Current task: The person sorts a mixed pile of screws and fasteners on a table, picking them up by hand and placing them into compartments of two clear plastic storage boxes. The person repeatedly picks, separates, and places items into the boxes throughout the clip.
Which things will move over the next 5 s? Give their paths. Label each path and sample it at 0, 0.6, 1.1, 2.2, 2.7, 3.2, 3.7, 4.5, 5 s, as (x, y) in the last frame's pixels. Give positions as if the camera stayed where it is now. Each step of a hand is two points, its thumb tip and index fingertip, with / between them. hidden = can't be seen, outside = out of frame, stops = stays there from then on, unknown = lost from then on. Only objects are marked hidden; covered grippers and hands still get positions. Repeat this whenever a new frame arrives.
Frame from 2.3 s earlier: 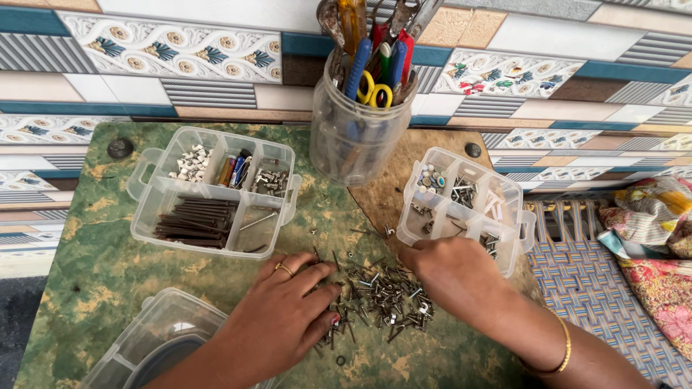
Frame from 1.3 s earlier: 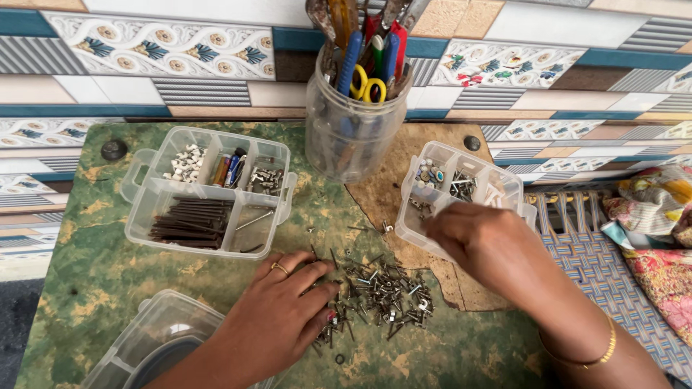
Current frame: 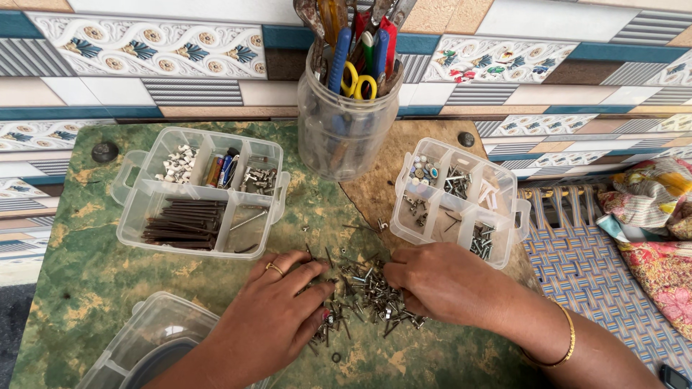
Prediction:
pile of mixed screws and nails: (373, 295) (379, 295) (369, 297) (362, 298) (362, 300) (377, 300) (364, 300) (360, 304) (377, 300)
right hand: (411, 298)/(408, 284) (438, 216)/(437, 203) (400, 298)/(387, 289) (381, 304)/(369, 282) (383, 300)/(380, 289) (422, 220)/(424, 212) (382, 292)/(379, 281) (377, 297)/(359, 282) (379, 263)/(370, 239)

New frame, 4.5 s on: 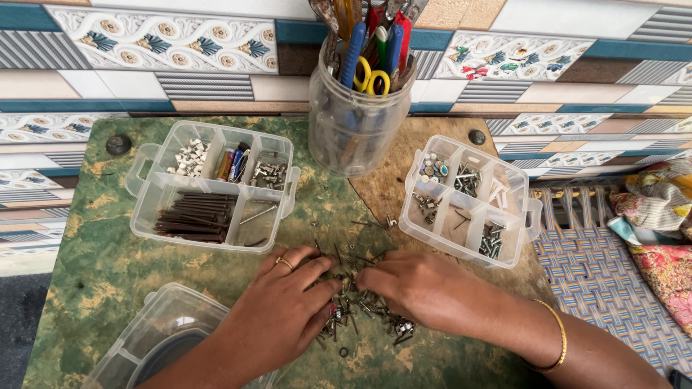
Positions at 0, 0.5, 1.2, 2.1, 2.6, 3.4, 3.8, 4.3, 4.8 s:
pile of mixed screws and nails: (370, 303) (386, 298) (386, 298) (359, 296) (386, 298) (356, 309) (349, 315) (359, 308) (359, 308)
small silver screw: hidden (377, 267) (433, 170) hidden hidden hidden hidden hidden hidden
left hand: (333, 312)/(336, 284) (331, 313)/(336, 288) (331, 313)/(335, 288) (333, 311)/(337, 289) (337, 322)/(342, 296) (338, 315)/(337, 274) (334, 314)/(338, 274) (336, 310)/(340, 271) (344, 342)/(347, 304)
right hand: (386, 295)/(369, 280) (389, 262)/(381, 237) (445, 185)/(442, 155) (384, 318)/(392, 301) (429, 232)/(429, 221) (368, 297)/(361, 282) (363, 289)/(362, 278) (368, 284)/(366, 273) (394, 281)/(384, 268)

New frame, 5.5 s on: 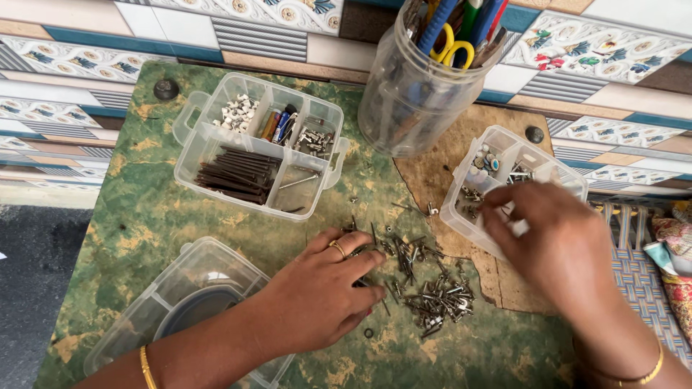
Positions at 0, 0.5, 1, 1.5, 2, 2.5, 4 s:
pile of mixed screws and nails: (422, 286) (392, 256) (424, 285) (424, 285) (413, 283) (422, 283) (422, 283)
shiny metal fastener: hidden hidden hidden hidden hidden (440, 247) (480, 198)
left hand: (368, 315)/(379, 297) (365, 312)/(361, 291) (364, 311)/(364, 284) stops
right hand: (486, 211)/(496, 206) (385, 309)/(388, 297) (442, 270)/(447, 259) (468, 264)/(471, 260) (440, 278)/(440, 270) (458, 270)/(461, 264) (511, 200)/(505, 179)

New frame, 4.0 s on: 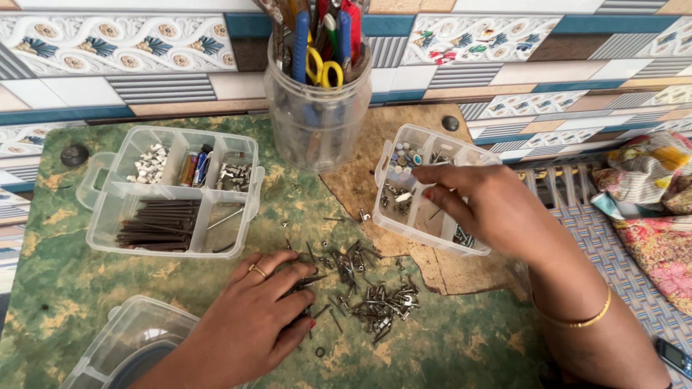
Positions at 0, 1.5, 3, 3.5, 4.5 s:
pile of mixed screws and nails: (368, 292) (368, 292) (368, 292) (368, 292) (301, 316)
left hand: (310, 326)/(307, 302) (307, 325)/(304, 304) (250, 281)/(251, 275) (144, 182)/(138, 160) (288, 314)/(299, 297)
right hand: (430, 194)/(421, 175) (419, 267)/(414, 261) (352, 303)/(333, 283) (347, 278)/(330, 261) (329, 310)/(327, 297)

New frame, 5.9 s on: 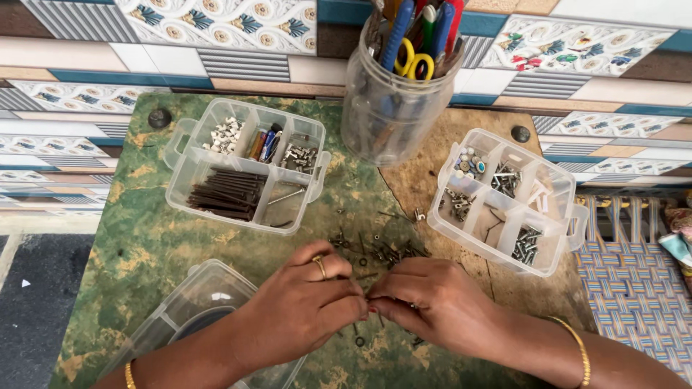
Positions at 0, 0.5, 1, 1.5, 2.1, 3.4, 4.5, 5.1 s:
pile of mixed screws and nails: (378, 265) (378, 265) (360, 274) (365, 266) (365, 266) (375, 289) (393, 282) (393, 282)
short steel screw: (365, 301) (525, 227) hidden hidden hidden hidden hidden hidden
short steel screw: hidden hidden hidden (364, 295) (527, 232) hidden hidden hidden
left hand: (366, 314)/(358, 309) (353, 309)/(342, 302) (336, 299)/(337, 286) (359, 302)/(350, 291) (346, 295)/(338, 290) (331, 322)/(330, 306) (347, 305)/(343, 296) (307, 306)/(343, 259)
right hand: (380, 310)/(378, 299) (536, 228)/(572, 234) (360, 323)/(369, 312) (373, 302)/(373, 288) (533, 228)/(539, 226) (403, 310)/(401, 297) (464, 262)/(458, 258) (440, 297)/(423, 287)

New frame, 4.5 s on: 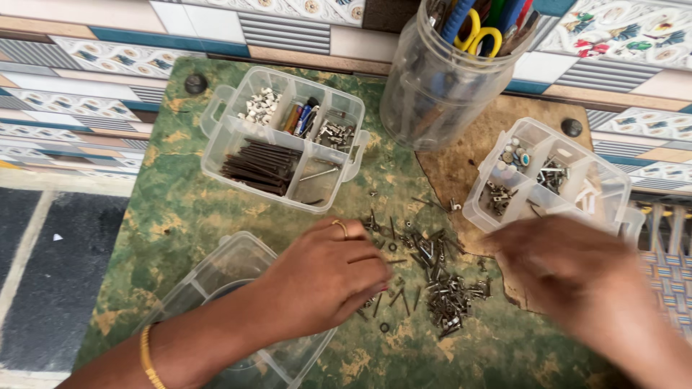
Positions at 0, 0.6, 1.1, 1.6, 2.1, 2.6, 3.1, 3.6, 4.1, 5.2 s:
pile of mixed screws and nails: (427, 276) (427, 276) (427, 276) (427, 276) (419, 260) (418, 274) (424, 276) (442, 274) (415, 248) (419, 280)
left hand: (381, 289)/(377, 280) (349, 288)/(395, 243) unknown
right hand: (510, 259)/(504, 254) (479, 293)/(461, 280) (441, 301)/(433, 282) (508, 276)/(508, 257) (555, 256)/(551, 241) (469, 301)/(466, 285) (465, 289)/(460, 279) (590, 242)/(584, 231) (548, 267)/(548, 252) (492, 236)/(472, 227)

